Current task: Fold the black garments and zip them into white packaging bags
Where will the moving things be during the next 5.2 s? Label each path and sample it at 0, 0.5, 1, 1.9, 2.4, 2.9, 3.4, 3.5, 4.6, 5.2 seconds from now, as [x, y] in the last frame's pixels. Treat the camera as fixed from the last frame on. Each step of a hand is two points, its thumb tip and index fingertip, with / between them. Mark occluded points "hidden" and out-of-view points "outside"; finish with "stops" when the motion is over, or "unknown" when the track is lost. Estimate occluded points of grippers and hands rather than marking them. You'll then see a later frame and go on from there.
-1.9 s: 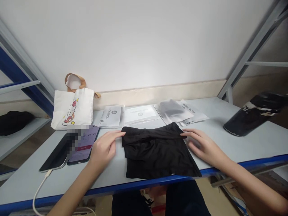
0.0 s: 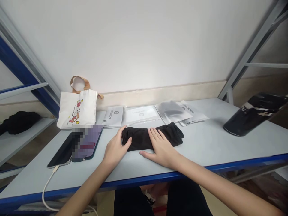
black fabric garment: [151, 137] [162, 133] [161, 132] [144, 142] [161, 163] [143, 123] [150, 122] [147, 131] hidden [150, 126]
frosted white zip bag: [142, 114] [142, 114] [142, 114] [142, 114] [141, 113] [140, 111] [140, 112] [142, 114] [146, 123] [146, 119]
left hand: [129, 138]/[125, 126] [178, 137]/[178, 120] [176, 142]/[180, 129] [133, 122]/[132, 116] [133, 120]/[135, 120] [131, 118]/[134, 116] [138, 120]/[140, 121] [139, 121]/[140, 123] [155, 132]/[158, 133] [144, 123]/[146, 123]

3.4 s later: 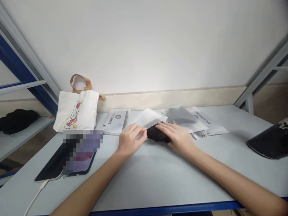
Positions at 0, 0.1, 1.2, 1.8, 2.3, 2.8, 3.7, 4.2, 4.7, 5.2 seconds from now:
black fabric garment: [158, 133] [153, 145] hidden [157, 138] [164, 131] [164, 129] [161, 124] [162, 124] [158, 129] [157, 129]
frosted white zip bag: [146, 121] [149, 124] [153, 136] [152, 129] [152, 129] [158, 128] [157, 125] [158, 125] [156, 129] [154, 128]
left hand: [143, 131]/[145, 132] [144, 132]/[146, 134] [165, 150]/[169, 152] [151, 136]/[154, 136] [148, 137]/[151, 139] [149, 137]/[151, 138] [148, 135]/[152, 137] [147, 136]/[151, 137] [152, 137]/[151, 131] [150, 133]/[151, 132]
right hand: [167, 136]/[156, 128] [161, 140]/[151, 134] [156, 135]/[153, 137] [157, 143]/[154, 138] [162, 133]/[158, 125] [157, 140]/[152, 135] [170, 126]/[163, 124] [170, 129]/[162, 126] [162, 133]/[158, 131] [164, 131]/[160, 132]

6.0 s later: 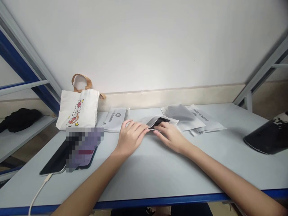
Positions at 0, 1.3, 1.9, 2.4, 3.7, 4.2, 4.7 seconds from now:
black fabric garment: [158, 123] [159, 124] [154, 123] [150, 132] hidden hidden hidden
frosted white zip bag: [153, 124] [154, 123] [155, 122] [151, 132] [160, 119] stops
frosted white zip bag: [115, 119] [115, 119] [115, 119] [115, 119] [115, 119] [115, 118] [147, 148]
left hand: [147, 130]/[148, 128] [148, 134]/[148, 136] [145, 132]/[146, 137] [126, 123]/[125, 121] [137, 135]/[143, 130] [124, 123]/[128, 123] [115, 118]/[118, 117]
right hand: [155, 134]/[151, 130] [156, 135]/[153, 134] [176, 116]/[174, 115] [162, 134]/[157, 126] [158, 141]/[157, 139] [157, 140]/[156, 140] [161, 129]/[158, 127]

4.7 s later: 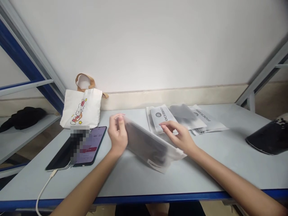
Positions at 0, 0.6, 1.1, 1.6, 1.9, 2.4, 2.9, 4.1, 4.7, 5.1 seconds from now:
frosted white zip bag: [151, 144] [144, 131] [135, 134] [134, 133] [146, 128] [157, 124] [165, 123] [132, 121] [126, 117] [126, 117]
black fabric garment: [146, 143] [144, 131] [146, 131] [147, 130] [149, 130] [159, 124] [162, 124] [147, 125] [149, 144] [149, 141]
left hand: [119, 116]/[122, 116] [128, 119]/[122, 112] [160, 136]/[158, 134] [158, 132]/[155, 131] [142, 122]/[141, 122] [129, 115]/[128, 114] [143, 132]/[152, 131] [139, 129]/[141, 116] [153, 133]/[153, 127] [128, 125]/[128, 114]
right hand: [163, 128]/[160, 126] [169, 127]/[168, 134] [163, 138]/[158, 137] [164, 137]/[158, 135] [173, 126]/[169, 125] [188, 114]/[186, 113] [190, 118]/[187, 116] [165, 121]/[159, 118] [161, 142]/[155, 124] [175, 126]/[168, 119]

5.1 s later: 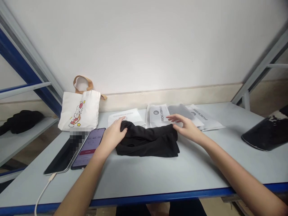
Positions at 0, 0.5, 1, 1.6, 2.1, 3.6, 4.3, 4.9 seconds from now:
black fabric garment: [148, 141] [147, 143] [151, 153] [153, 153] [150, 149] [163, 163] [166, 163] [166, 170]
left hand: [127, 126]/[126, 115] [130, 133]/[136, 126] [134, 125]/[140, 120] [146, 139]/[145, 123] [103, 121]/[106, 111] [127, 134]/[124, 124] [139, 130]/[135, 120] [124, 154]/[133, 146]
right hand: [173, 126]/[166, 119] [168, 135]/[164, 136] [161, 150]/[154, 153] [158, 138]/[157, 127] [169, 132]/[159, 127] [159, 146]/[154, 131] [171, 125]/[172, 123] [192, 150]/[185, 151]

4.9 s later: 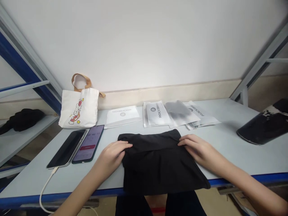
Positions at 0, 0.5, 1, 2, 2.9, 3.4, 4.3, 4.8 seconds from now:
black fabric garment: [161, 162] [161, 160] [158, 158] [152, 145] [163, 134] [160, 139] [171, 156] [181, 188]
left hand: [122, 148]/[131, 141] [120, 154]/[130, 143] [126, 172]/[133, 165] [128, 143]/[120, 128] [193, 142]/[189, 129] [173, 142]/[183, 130] [121, 123]/[122, 113] [122, 119]/[126, 116]
right hand: [187, 144]/[181, 145] [193, 149]/[182, 142] [201, 166]/[190, 159] [170, 139]/[168, 126] unknown

